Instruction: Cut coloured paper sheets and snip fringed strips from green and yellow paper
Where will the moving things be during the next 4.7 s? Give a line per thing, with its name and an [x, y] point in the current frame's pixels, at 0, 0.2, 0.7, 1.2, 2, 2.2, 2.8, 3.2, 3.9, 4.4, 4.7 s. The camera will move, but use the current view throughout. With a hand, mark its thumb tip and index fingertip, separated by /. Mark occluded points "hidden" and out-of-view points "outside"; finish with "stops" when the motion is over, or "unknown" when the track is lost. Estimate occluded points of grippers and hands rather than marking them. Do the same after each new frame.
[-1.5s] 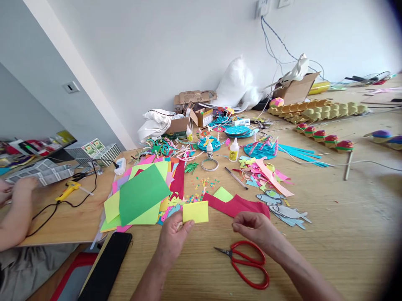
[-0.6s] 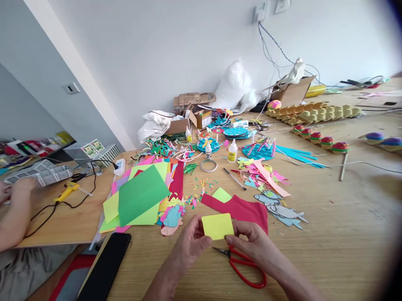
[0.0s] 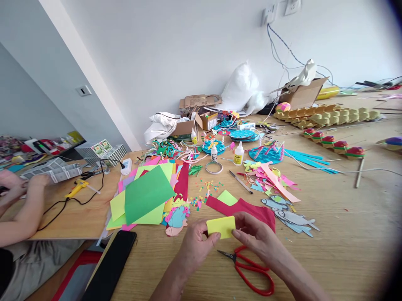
folded yellow paper: [221, 227] [223, 226] [192, 203] [196, 209] [226, 230] [226, 228] [210, 209] [211, 202] [215, 206] stops
red-handled scissors: [248, 268] [248, 268] [243, 264] [267, 246] [258, 234] [256, 232] [256, 237] [253, 252] stops
left hand: [216, 233]/[222, 229] [226, 237]/[226, 224] [198, 206]/[196, 201] [202, 212]/[199, 205] [236, 238]/[237, 229] [235, 236]/[235, 227] [221, 217]/[220, 213] [224, 210]/[223, 205] [229, 215]/[229, 206] stops
right hand: [234, 229]/[235, 229] [226, 222]/[237, 233] [251, 264]/[245, 265] [254, 252]/[255, 251] [236, 238]/[246, 236] [237, 237]/[245, 234] [238, 233]/[241, 234] [237, 238]/[249, 257] stops

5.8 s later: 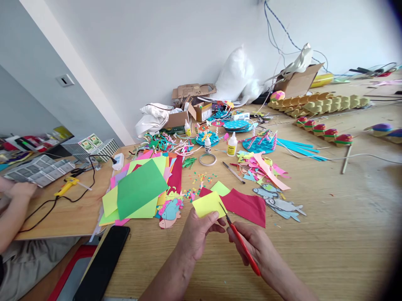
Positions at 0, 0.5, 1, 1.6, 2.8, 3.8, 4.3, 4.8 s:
folded yellow paper: [209, 205] [212, 209] [212, 211] [213, 215] [215, 224] [217, 224] [211, 212] [200, 198]
red-handled scissors: [241, 238] [241, 240] [241, 238] [240, 239] [240, 246] [248, 233] [239, 215] [236, 244]
left hand: [220, 213]/[220, 207] [223, 217]/[223, 214] [218, 214]/[220, 214] [218, 215]/[221, 219] [221, 225]/[223, 229] [222, 223]/[222, 231] [223, 217]/[220, 218] [213, 204]/[210, 198]
right hand: [227, 226]/[234, 246] [225, 227]/[228, 243] [226, 226]/[232, 246] [225, 229]/[222, 243] [224, 236]/[232, 255] [234, 229]/[237, 236] [223, 221]/[229, 217] [224, 233]/[234, 249]

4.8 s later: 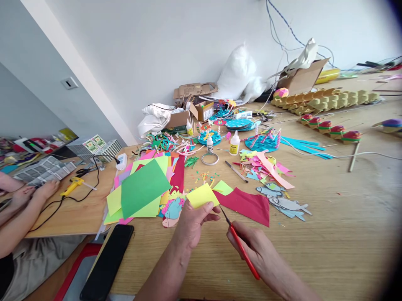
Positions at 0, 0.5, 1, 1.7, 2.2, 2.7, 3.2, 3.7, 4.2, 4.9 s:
folded yellow paper: [202, 196] [205, 198] [207, 199] [208, 202] [212, 207] [211, 208] [215, 213] [215, 214] [218, 218] [222, 220]
left hand: [215, 203]/[213, 197] [218, 206]/[219, 202] [220, 207]/[220, 202] [216, 206]/[218, 208] [221, 211]/[221, 215] [215, 206]/[217, 212] [218, 209]/[223, 218] [219, 212]/[219, 219] [221, 214]/[223, 221] [227, 217]/[228, 224]
right hand: [227, 232]/[237, 247] [224, 226]/[234, 241] [225, 226]/[233, 243] [226, 229]/[235, 248] [227, 228]/[232, 246] [226, 229]/[234, 248] [227, 227]/[228, 245] [226, 230]/[233, 248] [227, 230]/[236, 251] [231, 229]/[233, 250]

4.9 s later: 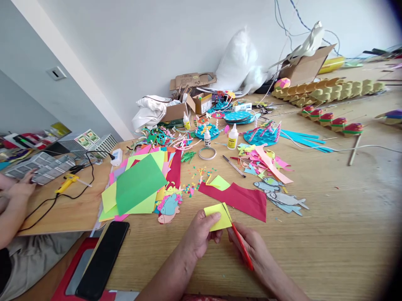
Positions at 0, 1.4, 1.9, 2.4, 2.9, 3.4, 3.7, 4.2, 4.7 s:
folded yellow paper: [217, 217] [197, 196] [199, 199] [201, 198] [203, 199] [204, 201] [207, 205] [208, 205] [211, 210]
left hand: [222, 213]/[223, 220] [209, 203]/[206, 206] [213, 206]/[214, 203] [215, 205]/[216, 204] [215, 207]/[217, 205] [212, 201]/[213, 206] [216, 206]/[218, 210] [215, 207]/[216, 211] [217, 211]/[221, 216]
right hand: [226, 226]/[228, 246] [221, 234]/[232, 249] [219, 230]/[230, 247] [220, 228]/[230, 245] [221, 227]/[228, 245] [220, 229]/[230, 247] [221, 228]/[226, 244] [221, 228]/[228, 245] [220, 226]/[219, 242]

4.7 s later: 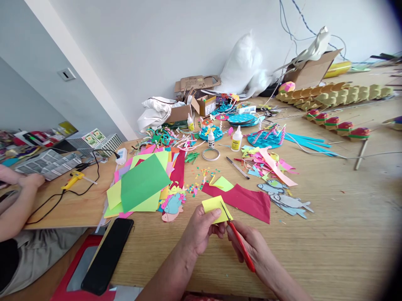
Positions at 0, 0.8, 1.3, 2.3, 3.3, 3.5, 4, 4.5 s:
folded yellow paper: [216, 209] [219, 212] [219, 212] [220, 213] [222, 214] [222, 207] [207, 195] [210, 197]
red-handled scissors: [239, 238] [240, 238] [240, 237] [241, 236] [244, 218] [246, 214] [240, 244] [239, 240]
left hand: [222, 210]/[225, 216] [220, 204]/[222, 210] [221, 205]/[224, 209] [221, 205]/[222, 212] [224, 205]/[226, 212] [229, 211]/[228, 218] [217, 201]/[216, 206] [222, 204]/[224, 204]
right hand: [225, 225]/[223, 241] [226, 227]/[230, 243] [226, 226]/[231, 244] [227, 225]/[230, 240] [229, 221]/[235, 218] [228, 218]/[235, 214] [228, 233]/[238, 249] [226, 229]/[236, 244]

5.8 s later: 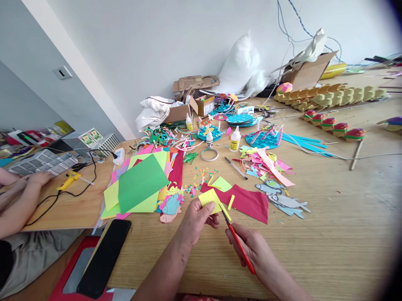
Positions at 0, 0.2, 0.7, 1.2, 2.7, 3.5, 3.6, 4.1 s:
folded yellow paper: [210, 201] [213, 204] [214, 206] [215, 208] [220, 216] [218, 213] [220, 214] [221, 212]
red-handled scissors: [238, 240] [238, 240] [238, 240] [239, 240] [240, 240] [246, 232] [246, 225] [244, 218]
left hand: [217, 202]/[219, 207] [220, 206]/[221, 213] [222, 208]/[223, 213] [217, 204]/[220, 207] [224, 210]/[227, 217] [223, 209]/[224, 214] [223, 209]/[225, 212] [228, 219]/[229, 222]
right hand: [225, 229]/[236, 246] [226, 230]/[235, 248] [226, 229]/[235, 247] [225, 231]/[235, 247] [226, 228]/[223, 242] [232, 220]/[237, 237] [233, 220]/[238, 230] [227, 221]/[233, 217]

